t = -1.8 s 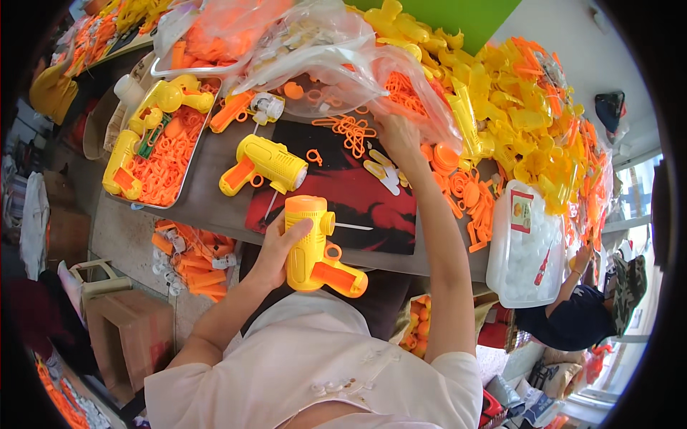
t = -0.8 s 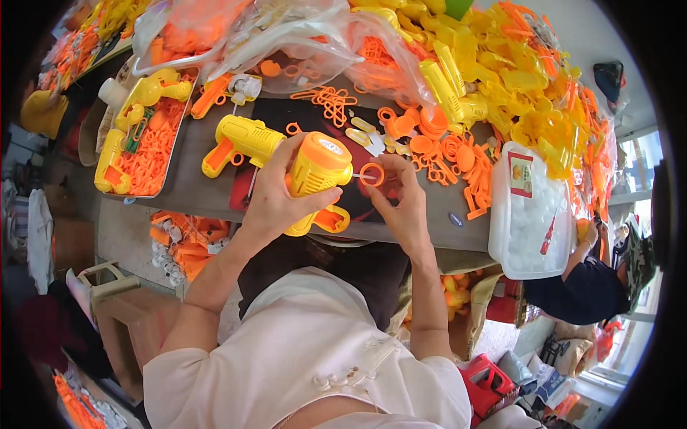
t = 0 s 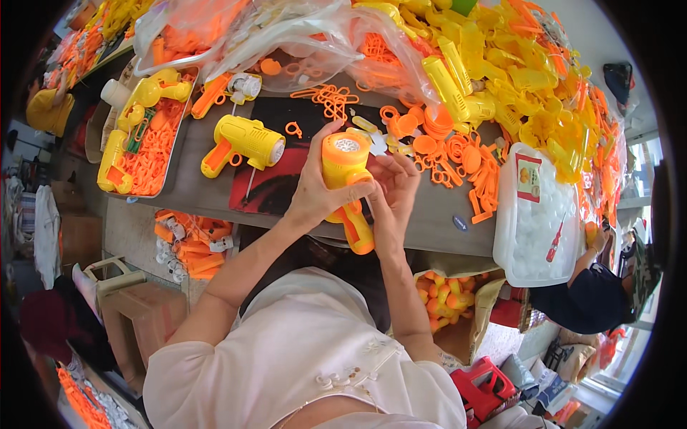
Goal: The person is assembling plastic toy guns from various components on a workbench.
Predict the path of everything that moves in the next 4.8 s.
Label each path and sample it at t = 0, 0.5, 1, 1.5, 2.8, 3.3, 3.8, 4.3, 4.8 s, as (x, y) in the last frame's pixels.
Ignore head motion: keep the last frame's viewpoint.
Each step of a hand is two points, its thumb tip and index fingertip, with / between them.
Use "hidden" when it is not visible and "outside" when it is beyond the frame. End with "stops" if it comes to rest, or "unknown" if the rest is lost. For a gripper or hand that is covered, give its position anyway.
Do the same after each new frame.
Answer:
yellow and orange toy gun: (348, 182) (342, 186) (324, 177) (318, 162) (344, 197) (342, 197) (336, 191) (318, 186) (333, 180)
orange oblong trim loop: hidden hidden (342, 111) (327, 114) hidden (346, 188) (328, 184) (311, 180) hidden
shiny oblong sticker: hidden hidden hidden hidden hidden hidden hidden (368, 124) (388, 121)
left hand: (368, 186)/(341, 123) (373, 197)/(371, 133) (320, 190)/(321, 150) (316, 115)/(311, 106) (341, 196)/(345, 167) (341, 206)/(344, 169) (336, 195)/(337, 161) (298, 188)/(303, 163) (329, 159)/(327, 135)
right hand: (365, 179)/(377, 160) (397, 171)/(369, 159) (348, 120)/(351, 115) (341, 122)/(341, 112) (352, 187)/(355, 183) (353, 185)/(356, 183) (346, 181)/(348, 176) (382, 129)/(390, 126) (381, 134)/(381, 135)

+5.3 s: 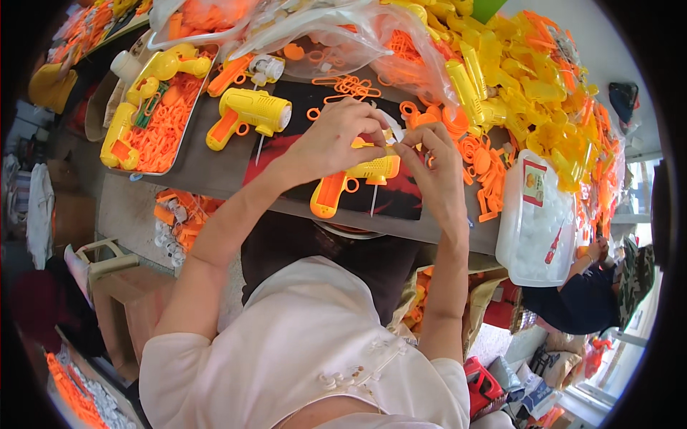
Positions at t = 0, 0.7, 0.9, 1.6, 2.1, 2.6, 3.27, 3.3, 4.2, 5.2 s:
yellow and orange toy gun: (352, 172) (346, 167) (346, 169) (345, 169) (343, 168) (335, 165) (349, 171) (349, 171) (339, 173) (345, 173)
shiny oblong sticker: (391, 148) (343, 158) (344, 159) (344, 160) (347, 160) hidden hidden hidden hidden hidden
orange oblong trim loop: hidden hidden hidden hidden hidden (367, 93) (355, 142) (354, 148) (341, 163) (346, 164)
left hand: (379, 152)/(373, 141) (333, 166)/(332, 153) (336, 168)/(333, 155) (336, 172)/(338, 154) (329, 166)/(335, 147) (324, 186)/(330, 138) (336, 145)/(345, 137) (336, 144)/(345, 137) (333, 169)/(329, 150) (383, 125)/(374, 122)
right hand: (397, 149)/(406, 146) (384, 156)/(389, 157) (365, 156)/(372, 154) (362, 156)/(361, 138) (356, 181)/(356, 135) (372, 111)/(372, 97) (367, 154)/(370, 148) (365, 155)/(369, 149) (395, 135)/(396, 131) (399, 136)/(397, 136)

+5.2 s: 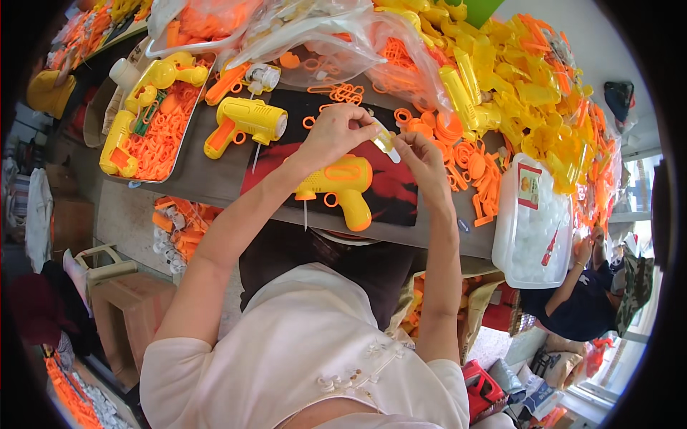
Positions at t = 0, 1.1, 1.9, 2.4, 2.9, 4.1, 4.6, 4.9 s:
shiny oblong sticker: (383, 138) (391, 144) (350, 173) (340, 174) stops
left hand: (378, 132)/(369, 129) (334, 183)/(331, 164) (333, 183)/(332, 168) (334, 184)/(334, 169) (333, 186)/(336, 169) (330, 189)/(335, 179) stops
right hand: (394, 143)/(391, 142) (405, 147)/(405, 149) (366, 173)/(374, 174) (371, 190)/(351, 173) (361, 174)/(355, 160) (359, 176)/(357, 165) (355, 180)/(354, 162) (354, 177)/(352, 160)

